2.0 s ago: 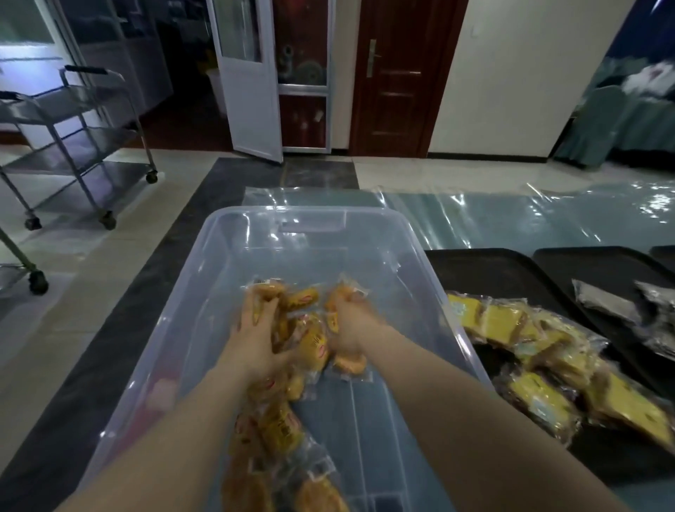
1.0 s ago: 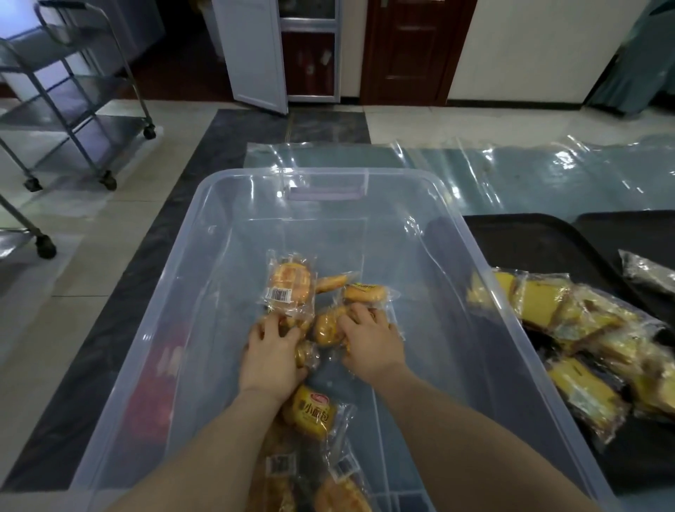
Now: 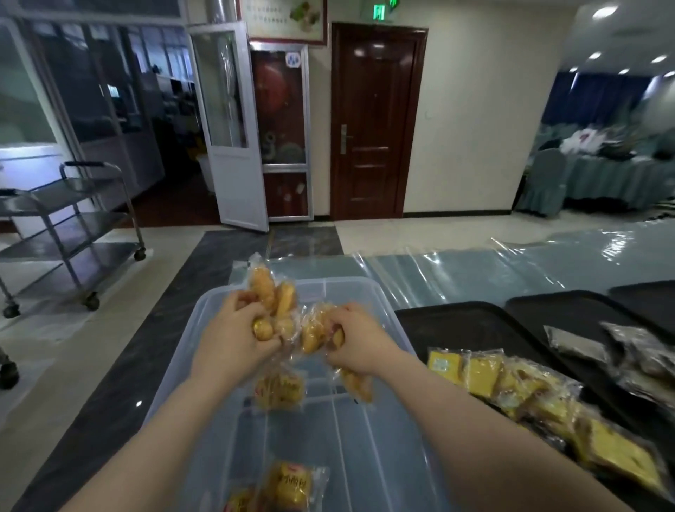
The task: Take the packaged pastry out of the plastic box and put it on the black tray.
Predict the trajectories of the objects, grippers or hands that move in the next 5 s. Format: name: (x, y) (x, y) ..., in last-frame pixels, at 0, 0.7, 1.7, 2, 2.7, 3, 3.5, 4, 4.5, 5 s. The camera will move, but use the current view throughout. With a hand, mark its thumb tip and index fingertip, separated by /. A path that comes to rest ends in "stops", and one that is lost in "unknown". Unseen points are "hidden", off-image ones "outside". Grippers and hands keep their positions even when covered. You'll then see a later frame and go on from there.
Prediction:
bunch of wrapped small buns: (270, 304) (563, 283) outside outside outside outside outside stops
bunch of wrapped small buns: (329, 338) (610, 308) outside outside outside outside outside outside outside outside
left hand: (281, 339)/(275, 331) (584, 321)/(594, 308) outside outside outside outside outside outside outside outside
right hand: (327, 354)/(328, 335) (641, 345)/(657, 317) outside outside outside outside outside outside outside outside

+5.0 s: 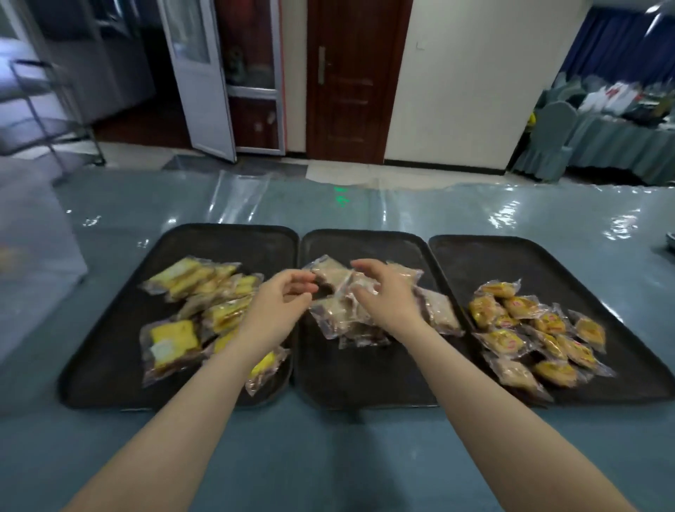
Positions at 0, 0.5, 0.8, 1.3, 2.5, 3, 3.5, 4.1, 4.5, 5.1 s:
bunch of wrapped golden buns: hidden hidden outside outside outside outside outside (7, 250) (21, 283) outside
left hand: (309, 296)/(316, 280) outside outside outside outside outside outside outside outside outside
right hand: (352, 287)/(349, 263) (71, 249)/(61, 222) outside outside outside outside outside outside/(7, 220) (9, 281)/(17, 256) outside

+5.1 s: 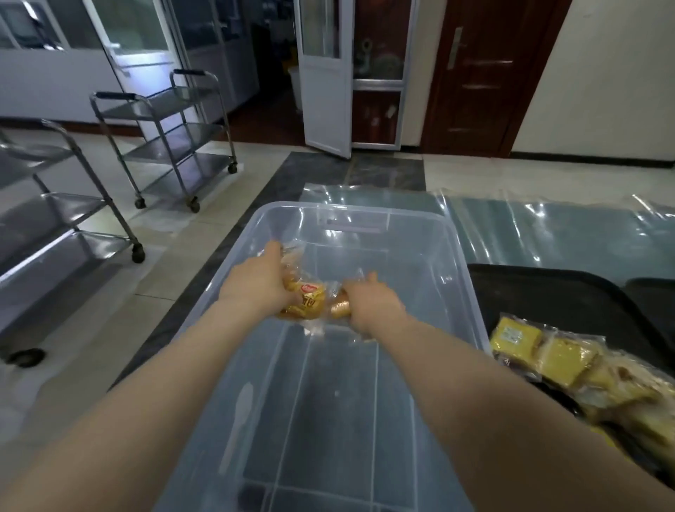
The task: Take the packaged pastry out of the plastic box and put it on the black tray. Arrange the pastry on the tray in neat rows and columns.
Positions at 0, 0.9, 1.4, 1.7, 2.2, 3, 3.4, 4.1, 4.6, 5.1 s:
bunch of yellow-label wrapped buns: (298, 290) (632, 427) outside outside outside outside outside outside outside outside
bunch of wrapped golden buns: (348, 308) outside outside outside outside outside outside outside outside outside
left hand: (298, 298)/(281, 256) outside/(665, 386) outside outside outside outside outside outside outside outside
right hand: (351, 310)/(346, 292) outside outside outside outside outside outside outside outside outside

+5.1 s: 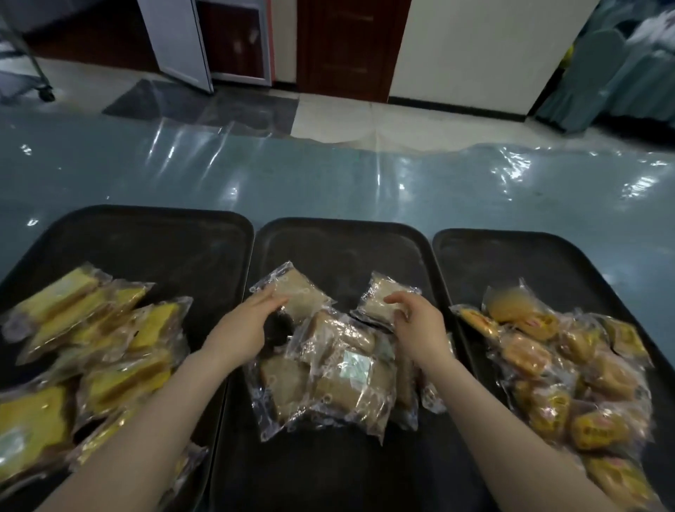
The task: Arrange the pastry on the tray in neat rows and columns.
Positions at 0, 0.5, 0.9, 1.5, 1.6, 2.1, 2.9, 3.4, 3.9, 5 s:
wrapped brown cake slice: (292, 292) (297, 265) (306, 244) (317, 235) stops
wrapped brown cake slice: (385, 300) (390, 260) (385, 250) (384, 239) stops
wrapped brown cake slice: hidden hidden hidden hidden hidden (335, 350) (287, 334) (335, 285) (318, 283) (318, 272)
wrapped brown cake slice: (401, 375) (401, 375) (401, 375) (401, 375) (401, 375) (387, 356) (400, 322) (393, 264) (392, 289) (394, 277)
left hand: (255, 321)/(287, 289) (331, 275)/(321, 249) (327, 252)/(319, 224) (324, 270)/(322, 242) (324, 276)/(331, 267) (347, 405)/(342, 345) (280, 351)/(262, 328) (315, 290)/(325, 272) (330, 303)/(310, 270) (310, 388)/(305, 369)
right hand: (398, 311)/(385, 298) (360, 266)/(378, 245) (367, 258)/(367, 235) (358, 258)/(371, 229) (365, 265)/(369, 247) (387, 373)/(385, 328) (395, 323)/(425, 293) (388, 285)/(391, 235) (380, 303)/(375, 275) (402, 366)/(413, 350)

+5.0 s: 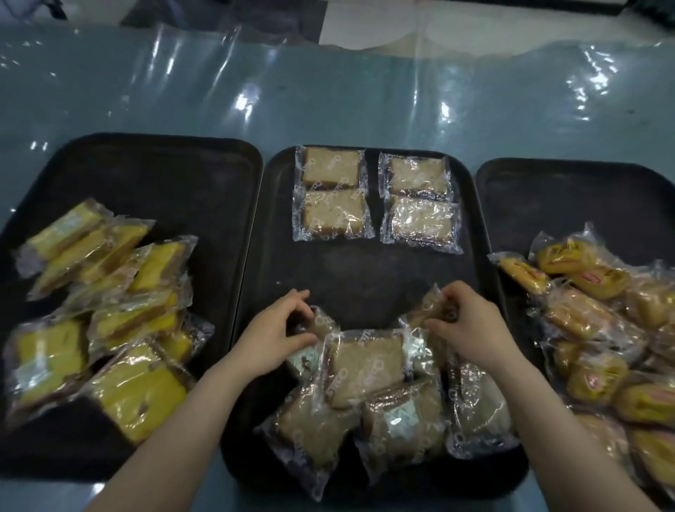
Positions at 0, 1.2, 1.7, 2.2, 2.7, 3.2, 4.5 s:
wrapped brown cake slice: (311, 343) (314, 271) (331, 263) stops
wrapped brown cake slice: (427, 333) (422, 275) (425, 271) stops
wrapped brown cake slice: (308, 431) (308, 431) (308, 431) (308, 431) (308, 431) (330, 389) (332, 323)
wrapped brown cake slice: (365, 366) (365, 366) (365, 366) (365, 366) (366, 346) (406, 370) (445, 342)
left hand: (319, 338)/(314, 319) (333, 290)/(339, 252) (353, 279)/(361, 243) (363, 254)/(354, 218) (299, 318)/(300, 273) (331, 423)/(308, 357) (385, 412)/(401, 374)
right hand: (423, 321)/(437, 305) (403, 292)/(399, 259) (400, 289)/(394, 256) (404, 249)/(407, 222) (374, 339)/(376, 308) (426, 379)/(436, 353) (459, 383)/(451, 349)

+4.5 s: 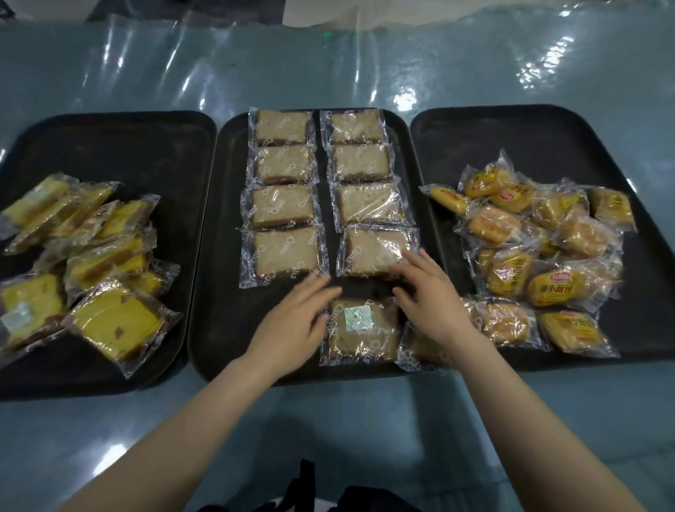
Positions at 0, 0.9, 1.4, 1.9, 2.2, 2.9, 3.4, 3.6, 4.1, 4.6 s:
wrapped brown cake slice: (361, 330) (315, 325) (280, 332) (285, 322) (285, 313) (288, 323) stops
wrapped brown cake slice: (435, 340) (418, 356) (374, 334) (418, 298) (434, 286) (386, 316) (394, 317) stops
wrapped yellow cake slice with raisins: (118, 322) (118, 322) (118, 322) (118, 322) (118, 322) (118, 322) (118, 322) (118, 322) (117, 308) (99, 271)
left hand: (329, 311)/(341, 280) (303, 356)/(293, 303) (244, 329)/(249, 332) (249, 281)/(255, 304) (267, 291)/(263, 273) (314, 360)/(302, 311) (271, 350)/(254, 303) (176, 358)/(157, 314) outside outside
right hand: (394, 288)/(387, 261) (412, 371)/(415, 324) (409, 313)/(404, 327) (441, 275)/(444, 274) (430, 277)/(445, 267) (355, 332)/(357, 290) (330, 327)/(337, 286) (269, 332)/(267, 297) (96, 330)/(109, 295) (80, 283)/(73, 233)

